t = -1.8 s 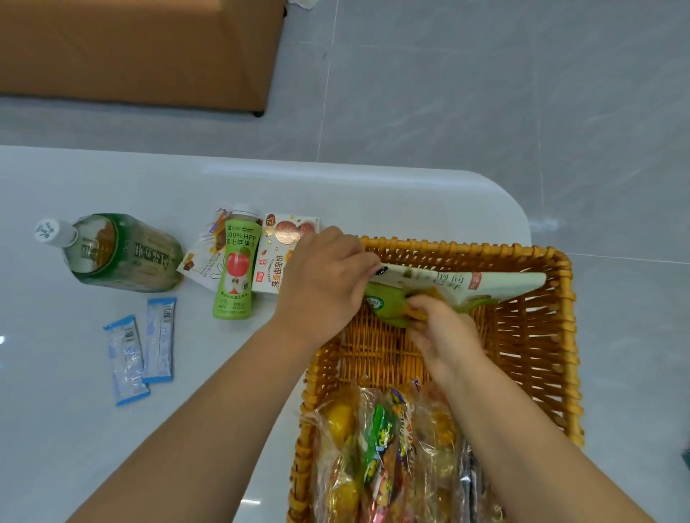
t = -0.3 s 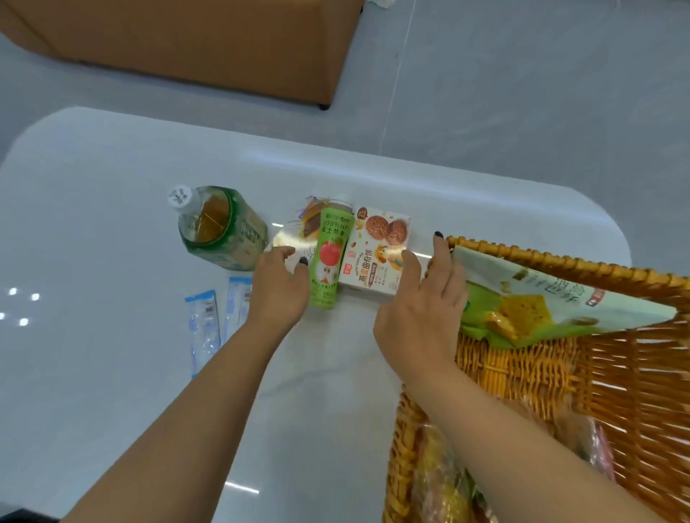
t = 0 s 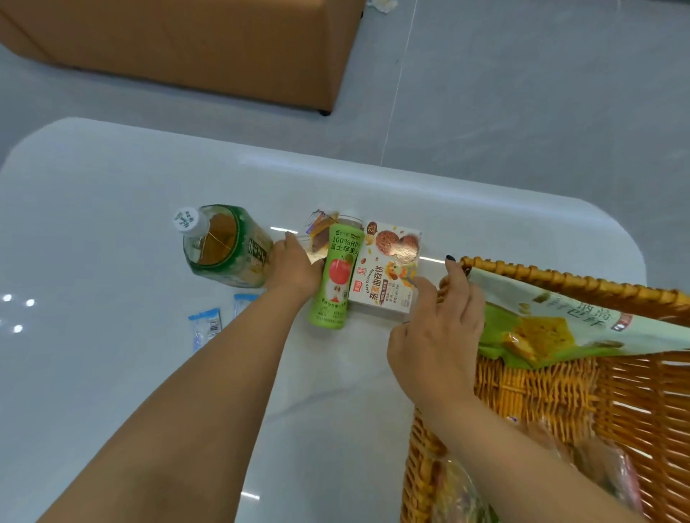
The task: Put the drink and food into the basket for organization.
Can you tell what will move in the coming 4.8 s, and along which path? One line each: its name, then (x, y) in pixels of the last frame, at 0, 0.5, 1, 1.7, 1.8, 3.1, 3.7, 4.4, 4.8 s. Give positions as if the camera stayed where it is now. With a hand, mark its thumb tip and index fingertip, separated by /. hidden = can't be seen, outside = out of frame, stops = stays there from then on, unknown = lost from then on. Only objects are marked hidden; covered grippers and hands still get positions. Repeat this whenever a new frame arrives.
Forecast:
brown and white C2 snack box: (315, 235) (329, 264) (334, 263) (417, 299) (458, 310) (497, 361) (497, 362) (493, 352) (490, 347)
white oat cookie box: (386, 267) (386, 267) (386, 267) hidden hidden (400, 262) (403, 255) (537, 385) (514, 394)
left hand: (324, 258)/(290, 240) (326, 277)/(301, 264) (329, 286)/(318, 266) (370, 346)/(382, 314) (413, 357)/(423, 323) (408, 288)/(385, 289) (390, 279)/(387, 280) (517, 411)/(521, 350) (496, 398)/(502, 357)
right hand: (416, 331)/(423, 286) (399, 326)/(411, 286) (412, 326)/(427, 287) (454, 369)/(468, 324) (496, 375)/(518, 336) (546, 379)/(572, 363) (569, 377)/(575, 358) (569, 378)/(566, 376) (572, 377)/(564, 371)

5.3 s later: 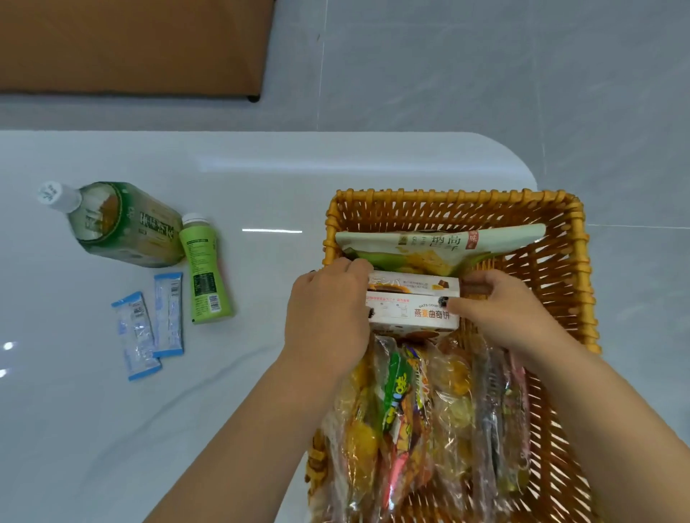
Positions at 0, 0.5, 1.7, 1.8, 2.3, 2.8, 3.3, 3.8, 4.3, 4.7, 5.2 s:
brown and white C2 snack box: (413, 285) (429, 285) stops
white oat cookie box: (412, 313) (431, 312) stops
blue coconut latte sachet: (137, 335) (137, 335) (130, 328) (110, 326) (242, 277) (348, 251) (423, 270) (427, 298) (457, 309) (445, 307) (468, 291)
blue coconut latte sachet: (168, 314) (168, 314) (160, 339) (162, 322) (254, 247) (390, 285) (536, 301) (552, 302) (500, 295) (481, 296) (495, 291)
left hand: (373, 288)/(375, 252) (190, 289)/(165, 276) (147, 329)/(124, 338) (144, 325)/(136, 328) (230, 256)/(258, 241) (364, 244)/(406, 242) (429, 263)/(418, 239) (428, 283)/(402, 254) (471, 319)/(448, 260) (459, 302)/(429, 272) (460, 301)/(453, 277)
right hand: (443, 302)/(455, 274) (285, 297)/(278, 262) (287, 281)/(280, 271) (280, 273)/(274, 255) (301, 291)/(307, 294) (400, 308)/(401, 299) (529, 338)/(554, 309) (571, 286)/(549, 261) (496, 291)/(500, 276) (479, 299)/(486, 296) (478, 294)/(466, 300)

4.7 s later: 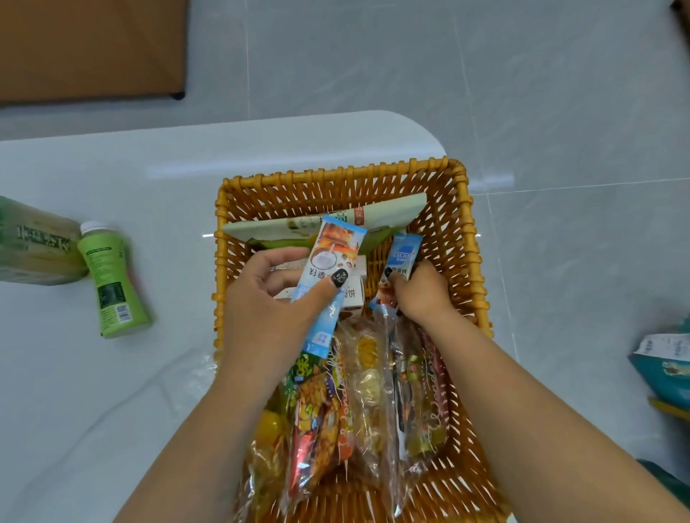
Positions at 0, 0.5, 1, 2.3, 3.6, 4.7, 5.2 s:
blue coconut latte sachet: (327, 283) (342, 264) (340, 260) (388, 270) (386, 265) stops
blue coconut latte sachet: (397, 270) (395, 261) (391, 248) hidden hidden hidden hidden
small green apple juice bottle: (113, 280) (113, 280) (113, 280) (113, 280) (113, 280) (113, 280) (219, 269)
large green tea bottle: (32, 243) (32, 243) (32, 243) (32, 243) (32, 243) (69, 187) (124, 204)
left hand: (337, 276)/(308, 250) (338, 274)/(321, 251) (325, 250)/(330, 234) (324, 267)/(333, 251) (104, 298)/(76, 278) (82, 193)/(27, 176) (147, 208)/(88, 192)
right hand: (394, 273)/(405, 269) (385, 267)/(377, 275) (372, 300)/(374, 267) (386, 286)/(398, 273) (170, 295)/(162, 251) (11, 160)/(7, 117) (192, 263)/(234, 207)

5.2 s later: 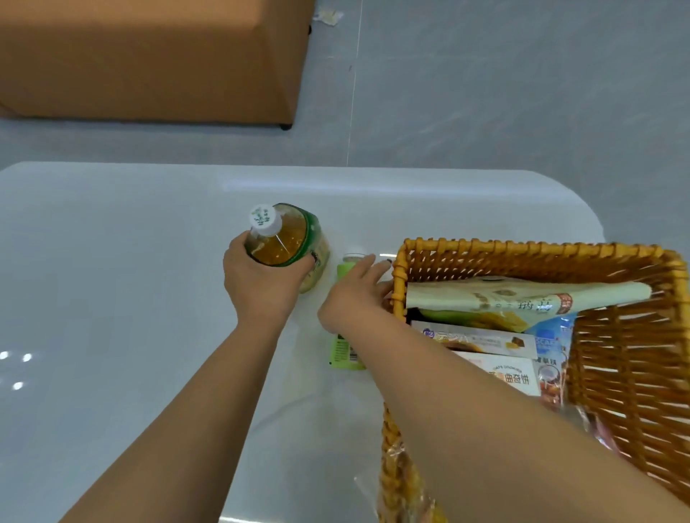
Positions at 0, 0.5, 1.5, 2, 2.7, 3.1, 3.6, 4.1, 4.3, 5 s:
green and white snack pouch: (515, 303) (515, 303) (515, 303) (515, 303) (515, 303) (530, 290) (492, 303) (475, 303) (472, 304) (513, 307)
small green apple juice bottle: (349, 315) (345, 291) outside (589, 341) (573, 349) stops
large green tea bottle: (286, 244) (294, 245) (294, 245) (294, 245) (294, 245) (294, 245) (372, 216) (560, 193) (574, 196) (588, 185)
left hand: (315, 254)/(262, 231) (294, 261)/(241, 241) outside (594, 320)/(598, 295) (379, 267)/(370, 215) (304, 218)/(253, 182) (357, 178)/(363, 155) (578, 143)/(600, 131) (603, 144)/(621, 131) (457, 229)/(430, 179)
right hand: (334, 309)/(380, 257) (325, 310)/(362, 232) outside (594, 350)/(609, 311) (621, 290)/(626, 255) (443, 249)/(450, 228) (519, 236)/(515, 234) (516, 234)/(510, 237) (518, 234)/(512, 233) outside

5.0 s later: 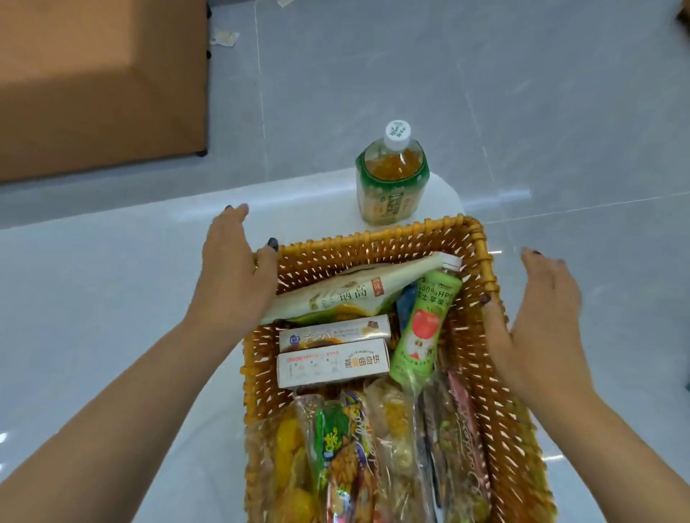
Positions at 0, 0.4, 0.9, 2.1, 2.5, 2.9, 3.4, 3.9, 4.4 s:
green and white snack pouch: (345, 294) (343, 293) (334, 265) (334, 271) stops
brown and white C2 snack box: (334, 333) (330, 333) (322, 299) (320, 294) stops
white oat cookie box: (333, 364) (329, 363) (321, 331) (322, 319) stops
blue coconut latte sachet: (406, 304) (402, 302) (392, 277) stops
small green apple juice bottle: (427, 321) (423, 317) (412, 287) (409, 293) stops
wicker basket: (386, 383) (380, 389) (371, 374) (376, 383) stops
clear bag of yellow snacks: (286, 469) (288, 473) (279, 443) (270, 454) (289, 464) (290, 455) (280, 442) (271, 472) (271, 459)
clear bag of colorful snack packets: (341, 458) (343, 464) (331, 433) (314, 511) (314, 511) (314, 511) (314, 511) (314, 511) (308, 460)
left hand: (272, 237)/(244, 197) (243, 289)/(258, 292) (238, 263)/(254, 267) outside (252, 503)/(245, 491) outside/(282, 515) outside (249, 457)/(226, 428) (268, 471)/(241, 465)
right hand: (493, 294)/(519, 254) (477, 303)/(468, 296) (468, 272)/(465, 274) (208, 376)/(210, 354) (261, 389)/(273, 393) (262, 365)/(267, 374) (275, 353)/(272, 331) (357, 457)/(350, 430) (311, 460)/(322, 393)

